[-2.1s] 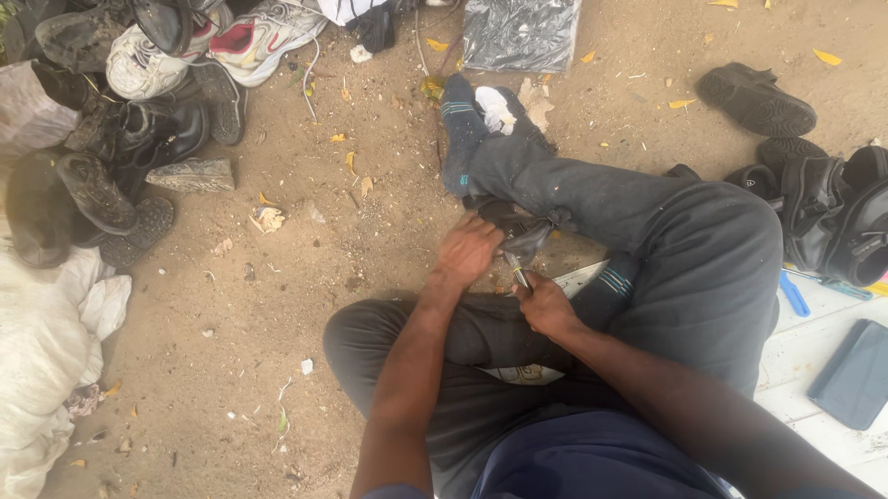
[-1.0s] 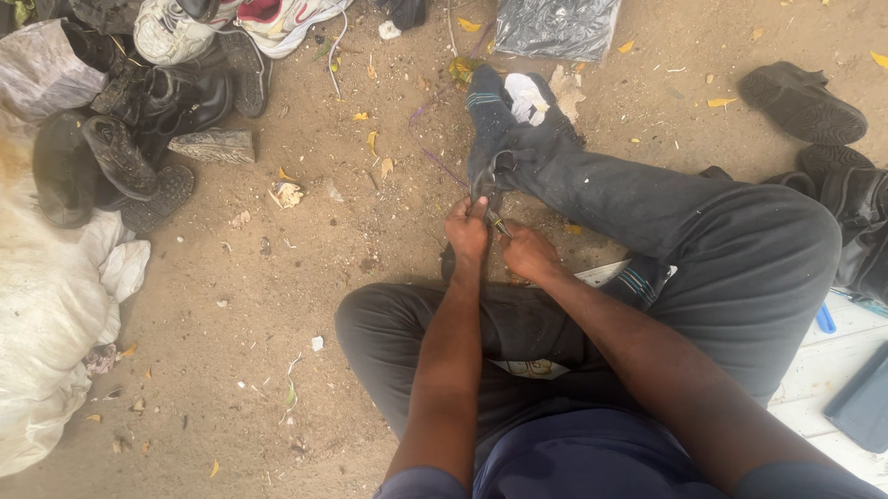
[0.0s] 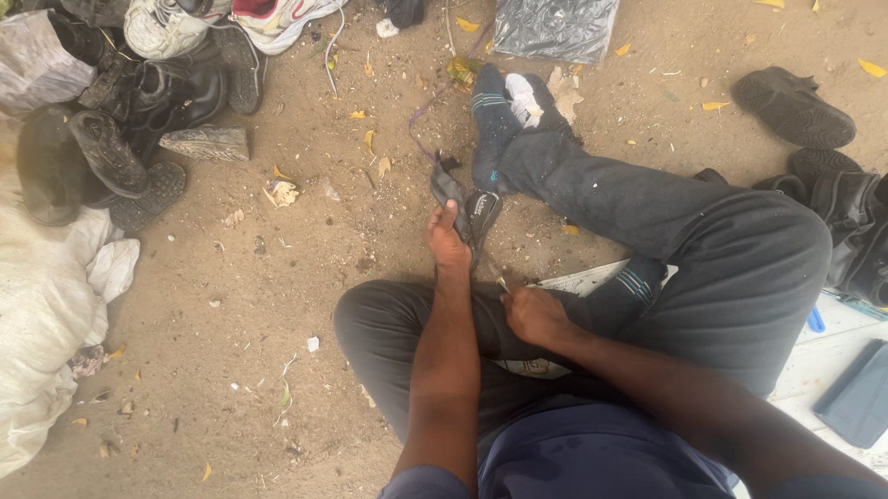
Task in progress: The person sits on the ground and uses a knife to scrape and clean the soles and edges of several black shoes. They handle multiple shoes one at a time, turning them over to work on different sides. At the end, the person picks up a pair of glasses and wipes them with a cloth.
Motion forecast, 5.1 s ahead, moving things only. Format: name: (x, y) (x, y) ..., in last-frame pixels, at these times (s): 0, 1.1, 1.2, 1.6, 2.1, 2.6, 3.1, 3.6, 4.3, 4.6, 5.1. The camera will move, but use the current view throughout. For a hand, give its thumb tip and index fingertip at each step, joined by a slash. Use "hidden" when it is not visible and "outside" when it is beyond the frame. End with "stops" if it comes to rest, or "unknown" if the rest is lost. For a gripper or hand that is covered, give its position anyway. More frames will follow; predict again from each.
knife with yellow band: (499, 279) (508, 249) (512, 251) (511, 254) (520, 281) (532, 283) (520, 238) (508, 246) (534, 242) (520, 247) (507, 248)
small black shoe with stitched sole: (469, 215) (472, 208) (474, 207) (476, 210) (499, 223) (511, 221) (500, 226) (493, 231) (494, 227) (495, 236) (495, 236)
left hand: (450, 203)/(449, 198) (493, 232)/(483, 230) (494, 228)/(485, 231) (497, 225)/(496, 231) (494, 221)/(494, 214) (484, 222)/(490, 213) (480, 241)/(466, 240) (488, 247)/(476, 259) (509, 282)/(506, 294) (476, 259)/(462, 252) (467, 227)/(454, 219)
right hand: (507, 300)/(510, 275) (514, 261)/(512, 250) (514, 263)/(513, 253) (508, 262)/(513, 264) (520, 303)/(528, 290) (531, 304)/(545, 280) (529, 272)/(535, 246) (525, 257)/(517, 240) (565, 255)/(555, 240) (546, 263)/(538, 241) (524, 267)/(522, 254)

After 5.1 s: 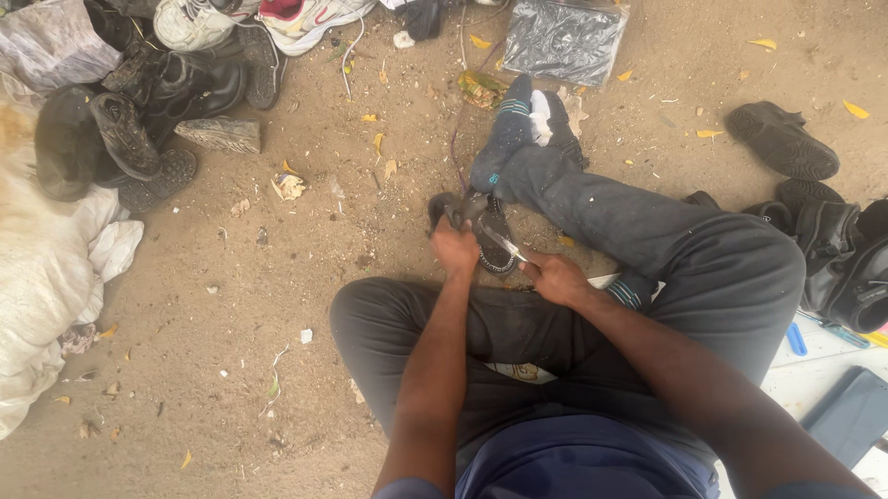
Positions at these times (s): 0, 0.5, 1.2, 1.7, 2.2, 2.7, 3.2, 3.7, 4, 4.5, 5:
knife with yellow band: (506, 245) (509, 211) (852, 32) (582, 156) (548, 99) (670, 87) (616, 99) (616, 98) (625, 101) (632, 95) (564, 102)
small black shoe with stitched sole: (493, 236) (500, 235) (481, 216) (450, 268) (331, 177) (396, 208) (383, 238) hidden hidden hidden hidden
black leather loafer: hidden hidden hidden hidden hidden (577, 87) (577, 87) (577, 87) (579, 84) (489, 103) (456, 199)
left hand: (469, 222)/(457, 213) (491, 246)/(485, 225) (482, 229)/(483, 228) (426, 277)/(431, 274) (320, 203)/(326, 197) (394, 232)/(398, 226) (354, 247)/(363, 253) (480, 121)/(475, 107) (558, 113)/(550, 102) (488, 166)/(473, 157) (445, 225)/(445, 227)
right hand: (522, 265)/(521, 253) (502, 252)/(497, 232) (689, 111)/(699, 103) (577, 193)/(594, 196) (546, 139)/(573, 134) (637, 140)/(647, 135) (611, 142)/(619, 138) (609, 142)/(620, 137) (614, 145)/(622, 140) (622, 121)/(628, 131) (569, 146)/(573, 150)

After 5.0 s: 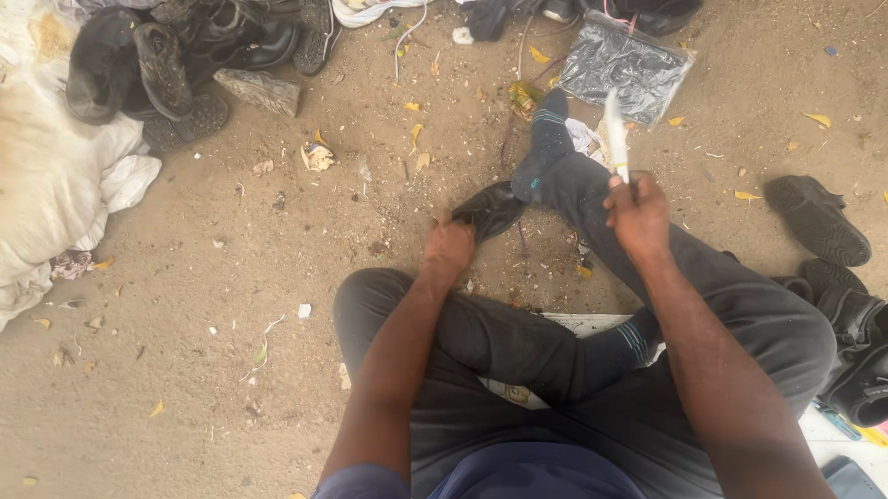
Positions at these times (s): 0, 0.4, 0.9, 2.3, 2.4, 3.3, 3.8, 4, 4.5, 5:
knife with yellow band: (616, 139) (497, 234) (496, 250) (502, 280) (518, 277) (545, 283) (541, 297) (548, 278) (557, 283) (555, 257)
black leather loafer: (486, 212) (480, 209) (480, 212) (491, 218) (502, 221) (534, 229) (541, 232) (545, 235) (550, 233) (522, 234)
left hand: (469, 235)/(468, 237) (474, 238)/(471, 232) (476, 242)/(475, 237) (495, 246)/(494, 237) (508, 251)/(506, 243) (547, 238)/(543, 230) (546, 233)/(543, 228) (548, 236)/(549, 231) (532, 249)/(532, 246) (540, 245)/(532, 241)
right hand: (613, 182)/(615, 187) (512, 264)/(513, 247) (516, 279)/(515, 255) (506, 299)/(506, 298) (516, 285)/(511, 291) (539, 296)/(545, 291) (532, 305)/(535, 296) (528, 280)/(530, 276) (552, 291)/(551, 288) (558, 269)/(559, 257)

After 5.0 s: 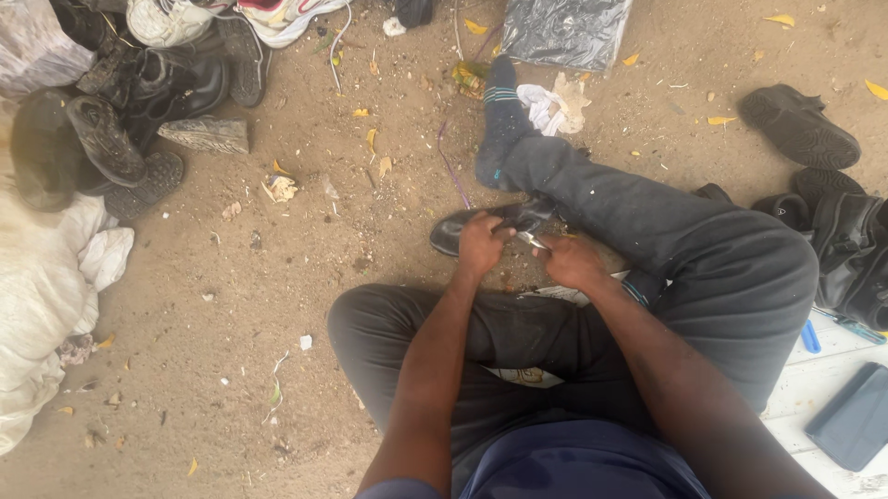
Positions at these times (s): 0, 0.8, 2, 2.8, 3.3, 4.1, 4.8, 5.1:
knife with yellow band: (531, 240) (516, 239) (510, 242) (499, 250) (496, 253) (499, 273) (499, 253) (497, 255)
black leather loafer: (493, 225) (482, 208) (469, 213) (468, 222) (469, 221) (467, 212) (463, 221) (468, 209)
left hand: (514, 230)/(506, 228) (495, 203)/(493, 211) (494, 221)/(486, 210) (475, 214)/(470, 205) (469, 210)/(464, 203) (487, 233)/(451, 217) (474, 216)/(452, 221) (471, 209)/(460, 220)
right hand: (536, 251)/(537, 238) (525, 260)/(527, 251) (517, 260)/(521, 246) (506, 268)/(510, 253) (501, 271)/(505, 266) (503, 285)/(503, 273) (500, 268)/(507, 267) (498, 265)/(503, 264)

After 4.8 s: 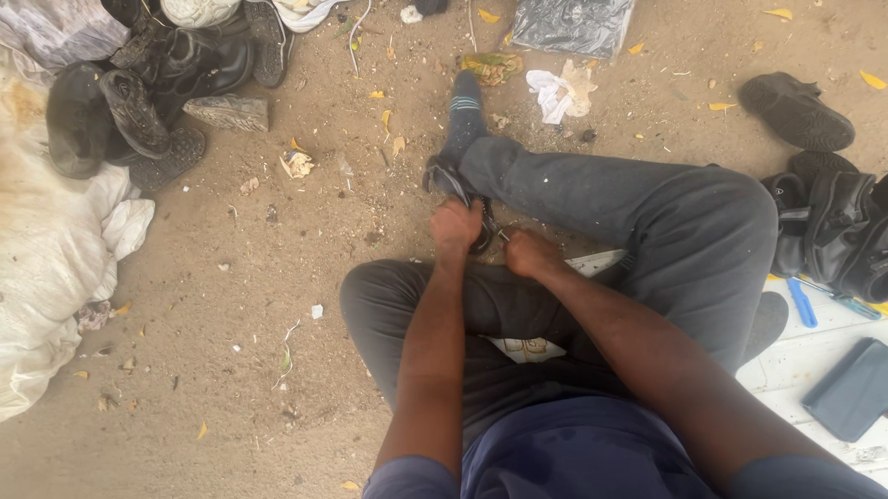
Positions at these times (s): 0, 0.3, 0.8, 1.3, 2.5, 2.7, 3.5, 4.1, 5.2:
knife with yellow band: (502, 236) (501, 237) (506, 254) (502, 258) (500, 252) (501, 242) (510, 197) (609, 28) (485, 227)
black leather loafer: (468, 205) (473, 193) (487, 193) (486, 190) (486, 185) (483, 181) (473, 202) (482, 219) (476, 207)
left hand: (479, 200)/(457, 206) (475, 192)/(465, 204) (480, 188)/(472, 203) (469, 184)/(471, 197) (506, 199)/(461, 192) (515, 212)/(470, 199) (469, 209)/(442, 168) (468, 192)/(451, 189) (446, 190)/(439, 188)
right hand: (503, 250)/(511, 250) (501, 246)/(507, 247) (504, 261)/(505, 262) (497, 265)/(498, 259) (501, 270)/(510, 268) (498, 273)/(506, 275) (517, 231)/(527, 215) (580, 59)/(585, 64) (496, 236)/(492, 221)

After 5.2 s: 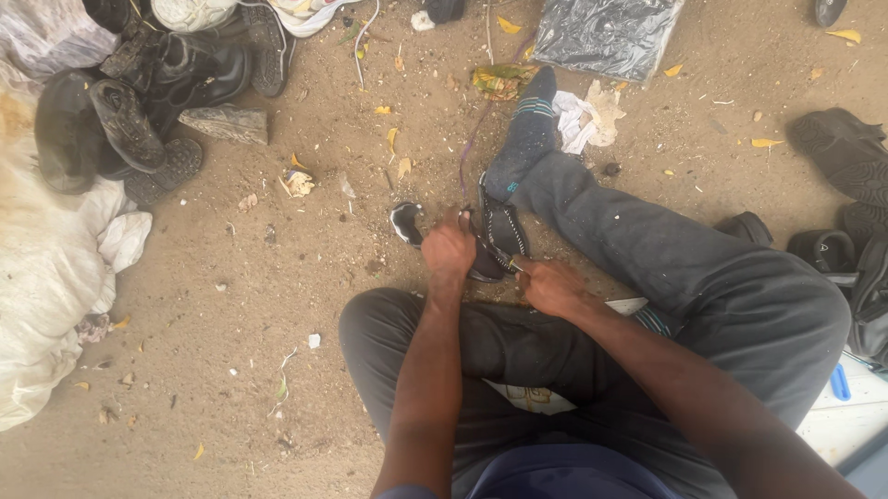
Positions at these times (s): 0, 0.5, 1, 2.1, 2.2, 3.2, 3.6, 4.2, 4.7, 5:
knife with yellow band: (505, 259) (522, 288) (546, 245) (615, 164) (594, 176) (473, 230) (455, 230) stops
black leather loafer: (497, 236) (501, 230) (501, 230) (94, 149) hidden hidden hidden hidden hidden hidden
black thong sandal: hidden hidden hidden hidden hidden hidden (374, 161) (359, 171) (359, 171) hidden
narrow black shoe: hidden hidden hidden hidden hidden hidden (422, 173) (431, 191) (438, 207) (438, 207)
worn black leather shoe: hidden hidden hidden hidden hidden hidden outside outside (510, 60) (492, 74)
left hand: (466, 215)/(458, 210) (405, 260)/(396, 259) (485, 268)/(482, 272) (143, 216)/(138, 225) (125, 154)/(118, 170) outside (351, 165)/(325, 132) outside (503, 100)/(478, 64) (447, 28)/(448, 8)
right hand: (516, 271)/(513, 252) (545, 308)/(536, 293) (532, 285)/(536, 274) (611, 203)/(614, 189) (596, 212)/(605, 200) (496, 235)/(489, 216) (488, 238)/(484, 218) (488, 234)/(492, 214) (495, 240)/(490, 222) (490, 236)/(487, 220)

